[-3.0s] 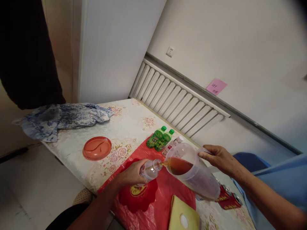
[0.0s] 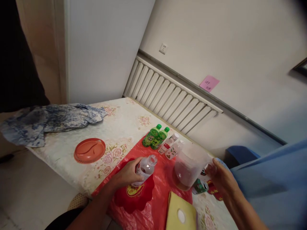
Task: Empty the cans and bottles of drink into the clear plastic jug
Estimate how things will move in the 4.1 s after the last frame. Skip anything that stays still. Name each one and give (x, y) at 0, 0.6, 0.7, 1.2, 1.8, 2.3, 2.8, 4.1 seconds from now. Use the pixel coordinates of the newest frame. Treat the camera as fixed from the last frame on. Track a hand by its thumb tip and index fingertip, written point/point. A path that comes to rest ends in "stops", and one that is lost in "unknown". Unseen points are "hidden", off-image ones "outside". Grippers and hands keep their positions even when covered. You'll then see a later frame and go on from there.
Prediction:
white bottle cap: (181, 215) (181, 215) (181, 215) (183, 215) (181, 201) (166, 165) (159, 165) (159, 165)
left hand: (141, 179)/(149, 163) (142, 178)/(149, 161) (142, 177)/(149, 161) (143, 178)/(149, 160) (144, 179)/(151, 163) (145, 181)/(153, 167) (145, 183)/(153, 171) (148, 181)/(153, 169)
right hand: (212, 160)/(212, 168) (204, 169)/(205, 175) (204, 170)/(204, 176) (189, 216)/(190, 205) (180, 206)/(178, 199) (168, 169)/(161, 160) (163, 169)/(158, 165) (158, 168)/(157, 164)

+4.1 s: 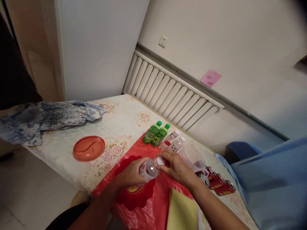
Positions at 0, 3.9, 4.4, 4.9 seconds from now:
clear bottle with pale label: (147, 171) (251, 203) (249, 202) (251, 205)
white bottle cap: (160, 162) (267, 199) (263, 198) (267, 202)
right hand: (158, 165)/(158, 162) (240, 196)/(244, 197) (239, 195)/(244, 195) (249, 204)/(254, 206)

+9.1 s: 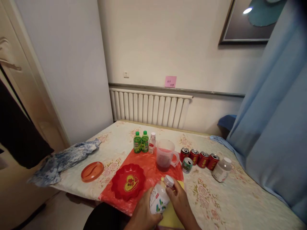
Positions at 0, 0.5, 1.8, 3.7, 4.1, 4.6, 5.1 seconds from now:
clear plastic jug: (165, 155) (165, 155) (165, 155) (158, 153) (154, 153) (152, 156) (147, 155)
clear bottle with green leaf label: (160, 197) (160, 218) (144, 215) (131, 165) stops
white bottle cap: (169, 181) (170, 198) (172, 192) (162, 193) stops
left hand: (157, 218)/(158, 188) outside/(163, 208) (142, 228)/(146, 197) (129, 173)/(133, 161) stops
right hand: (166, 187)/(165, 182) (166, 190)/(169, 202) (171, 192)/(170, 186) (165, 149)/(169, 154) (159, 143)/(165, 148) (155, 143)/(161, 147) (146, 143)/(154, 146)

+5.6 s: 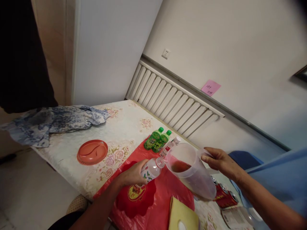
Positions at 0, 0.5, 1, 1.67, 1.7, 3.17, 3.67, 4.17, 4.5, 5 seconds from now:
clear plastic jug: (190, 171) (191, 171) (191, 170) (192, 170) (192, 170) (189, 170) (187, 169) (186, 162) (184, 162) (191, 160)
right hand: (200, 156)/(205, 162) (198, 156)/(205, 162) (198, 155)/(205, 160) (199, 155)/(206, 160) (199, 155)/(206, 160) (198, 156)/(205, 161) (203, 159)/(206, 166) (203, 162)/(205, 172) (199, 168)/(199, 176) (196, 194)/(197, 189)

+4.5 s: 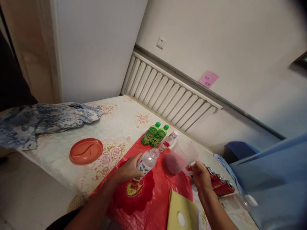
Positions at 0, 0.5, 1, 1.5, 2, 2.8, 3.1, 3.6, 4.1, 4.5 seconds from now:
clear plastic jug: (181, 157) (188, 155) stops
white bottle cap: (181, 219) (181, 219) (182, 216) (170, 161) (162, 158) stops
right hand: (197, 161)/(197, 169) (194, 187)/(195, 182) (181, 219)/(179, 210) (171, 165)/(165, 157) (163, 164)/(158, 154) (161, 161)/(155, 156) (163, 160)/(155, 154) (161, 161)/(154, 155) (156, 157)/(160, 158) (158, 162)/(157, 157)

